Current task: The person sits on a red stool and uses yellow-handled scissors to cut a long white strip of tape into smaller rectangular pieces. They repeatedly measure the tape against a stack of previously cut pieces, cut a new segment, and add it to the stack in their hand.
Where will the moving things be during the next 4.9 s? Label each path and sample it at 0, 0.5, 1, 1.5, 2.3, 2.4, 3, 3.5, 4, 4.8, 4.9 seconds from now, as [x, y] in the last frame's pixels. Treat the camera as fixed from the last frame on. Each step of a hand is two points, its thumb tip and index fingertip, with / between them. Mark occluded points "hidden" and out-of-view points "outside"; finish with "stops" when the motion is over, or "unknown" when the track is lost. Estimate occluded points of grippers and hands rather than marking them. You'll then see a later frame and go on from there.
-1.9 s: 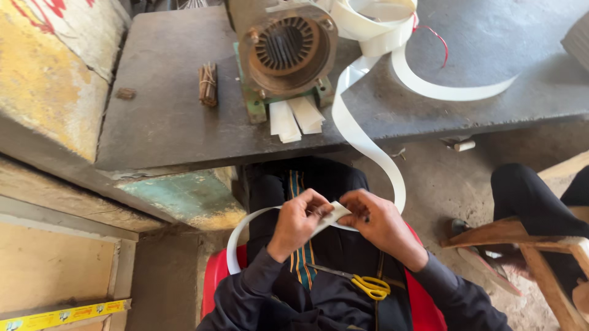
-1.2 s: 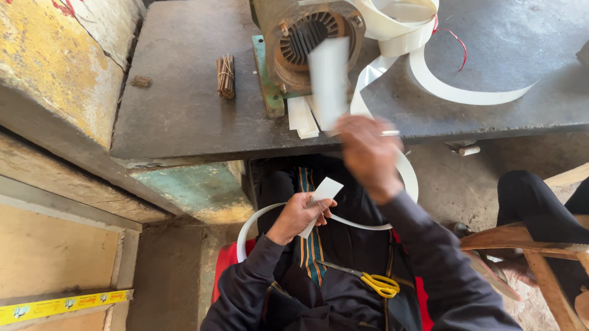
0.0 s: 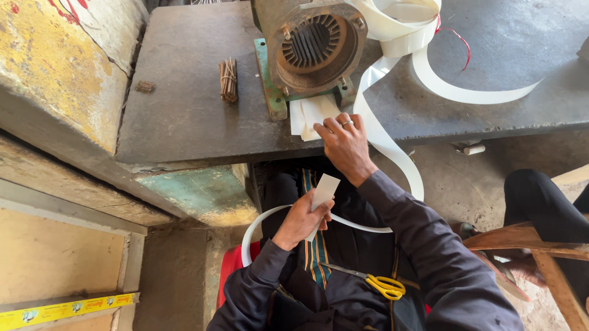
long white tape strip: [387, 145] [387, 145] [384, 151] [386, 153] [392, 155] [392, 156] [397, 158] [398, 154] [413, 156] [410, 163] [412, 164]
cut white tape piece: [320, 202] [311, 196] [318, 225] [305, 220] [292, 213] [296, 221] [312, 213] [331, 192] [352, 185] [371, 142] [372, 142]
left hand: [331, 200]/[331, 203] [318, 190]/[325, 193] [325, 211]/[336, 216] [301, 206]/[312, 203] [298, 211]/[308, 202] [294, 208]/[308, 204] [326, 215]/[329, 216] [333, 181]/[317, 161] [353, 162]/[368, 149] [388, 123]/[395, 122] [390, 123]/[396, 123]
right hand: [326, 133]/[316, 125] [345, 189]/[342, 177] [307, 222]/[305, 218] [352, 239]/[346, 239] [354, 276]/[348, 263] [350, 276]/[345, 265] [337, 234]/[332, 223] [349, 221]/[336, 215] [356, 209]/[343, 209] [370, 161]/[362, 159] [370, 161]/[361, 159]

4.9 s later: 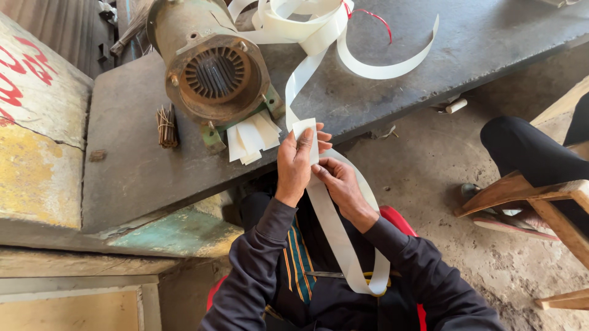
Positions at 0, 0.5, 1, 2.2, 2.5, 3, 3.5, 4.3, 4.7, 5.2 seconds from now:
yellow-handled scissors: [366, 276] [366, 276] [366, 276] [366, 276] [366, 276] [366, 276] [366, 276] [355, 274] [349, 272] [332, 262]
long white tape strip: [344, 161] [341, 160] [341, 159] [338, 159] [332, 154] [322, 153] [315, 155] [327, 163] [329, 161] [361, 154]
cut white tape piece: [307, 149] [303, 148] [305, 150] [295, 150] [284, 150] [264, 160] [257, 201] [240, 214] [240, 207] [261, 184]
left hand: [308, 129]/[320, 126] [301, 130]/[315, 125] [304, 131]/[317, 126] [292, 131]/[307, 128] [274, 130]/[291, 126] [258, 146]/[264, 128] [302, 196]/[298, 189] [286, 193]/[280, 195] [288, 188]/[285, 189] [284, 170]/[282, 170]
right hand: [315, 166]/[309, 166] [312, 169]/[306, 167] [312, 171]/[305, 170] [307, 177]/[301, 176] [303, 181]/[296, 180] [304, 189]/[298, 188] [310, 205]/[307, 196] [373, 288]/[358, 271] [373, 291]/[354, 263] [356, 293]/[325, 265]

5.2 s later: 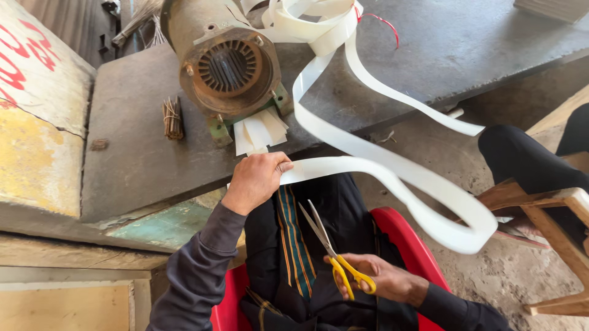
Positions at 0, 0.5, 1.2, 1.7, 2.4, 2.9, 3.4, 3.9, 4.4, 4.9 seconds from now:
yellow-handled scissors: [334, 257] [325, 196] [328, 190] [328, 190] [327, 192] [327, 189] [328, 189] [330, 200] [345, 270] [348, 264]
long white tape strip: [368, 152] [338, 136] [322, 131] [321, 131] [316, 130] [314, 129] [313, 129] [317, 122] stops
cut white tape piece: [267, 177] [288, 160] [298, 158] [298, 160] [296, 160] [298, 165] [300, 170] [295, 183] [300, 229] [286, 258]
cut white tape piece: hidden hidden hidden hidden hidden hidden hidden [302, 181] [305, 225] [286, 258]
left hand: [291, 163]/[288, 164] [299, 149]/[296, 151] [308, 148]/[303, 149] [308, 150]/[305, 149] [306, 150]/[304, 148] [309, 155]/[307, 153] [311, 160]/[309, 158] [303, 173]/[302, 172] [301, 218]/[303, 217] [294, 239]/[302, 242]
right hand: [359, 288]/[326, 261] [338, 230]/[316, 198] [342, 223]/[321, 188] [342, 225]/[321, 189] [334, 226]/[320, 192] [334, 223]/[322, 189] [334, 223]/[324, 189] [338, 229]/[333, 201] [340, 264]/[334, 253] [295, 228]/[294, 221]

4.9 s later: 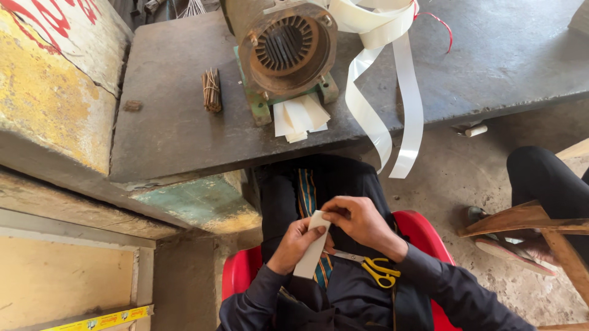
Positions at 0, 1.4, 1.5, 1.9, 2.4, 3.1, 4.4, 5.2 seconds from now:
cut white tape piece: [312, 245] [307, 247] [307, 246] [307, 246] [308, 246] [305, 231] [288, 224] [289, 176]
cut white tape piece: [312, 245] [307, 247] [307, 246] [307, 246] [308, 246] [305, 231] [288, 224] [289, 176]
left hand: [321, 227]/[328, 231] [322, 230]/[330, 209] [322, 230]/[331, 210] [322, 228]/[327, 211] [321, 228]/[329, 221] [319, 215]/[318, 211] [284, 200]/[299, 202] [294, 177]/[278, 155]
right hand: [326, 216]/[325, 209] [326, 211]/[333, 206] [327, 212]/[333, 205] [327, 212]/[330, 206] [329, 212]/[331, 205] [335, 216]/[321, 213] [317, 131]/[283, 108] [314, 114]/[294, 109]

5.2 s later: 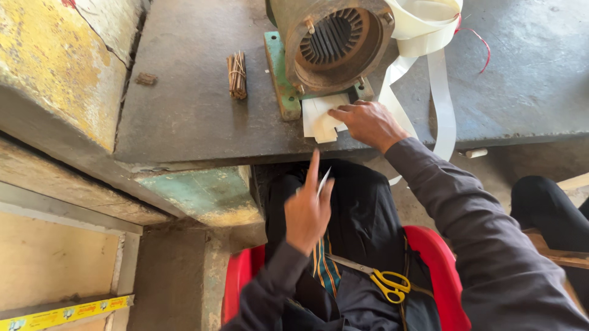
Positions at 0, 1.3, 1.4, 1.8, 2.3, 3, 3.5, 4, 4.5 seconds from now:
cut white tape piece: [323, 183] [291, 200] [290, 202] [289, 204] [293, 207] [298, 206] [312, 188] [316, 190] [312, 192]
left hand: [329, 184]/[315, 159] [274, 173]/[290, 176] [274, 176]/[289, 180] [276, 176]/[292, 179] [282, 178]/[301, 179] [288, 177]/[307, 179] [300, 161]/[321, 159] [296, 156]/[323, 156] [301, 168]/[317, 175]
right hand: [351, 120]/[331, 111] [341, 202]/[331, 183] [352, 146]/[349, 130] [344, 125]/[343, 108] [325, 151]/[302, 126] [319, 142]/[305, 121] [335, 146]/[314, 127] [334, 180]/[321, 156] [312, 160]/[321, 115]

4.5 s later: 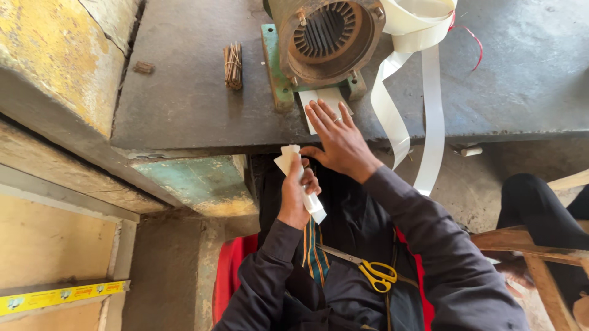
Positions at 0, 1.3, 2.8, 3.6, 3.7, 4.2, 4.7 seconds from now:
cut white tape piece: [302, 184] [320, 184] [327, 183] [326, 189] [326, 187] [334, 190] [320, 183]
stack of white tape pieces: [320, 108] [315, 116] [332, 107] [333, 126] [330, 126] [324, 118] [328, 120]
left hand: [291, 160]/[308, 166] [302, 150]/[324, 147] [323, 171]/[336, 166] [311, 161]/[341, 162] [305, 153]/[341, 152] [333, 157]/[344, 156] [314, 154]/[330, 154]
right hand: [302, 151]/[311, 106] [303, 123]/[309, 95] [337, 122]/[336, 97] [325, 132]/[328, 106] [326, 125]/[330, 98] [321, 130]/[324, 103] [331, 287]/[328, 252]

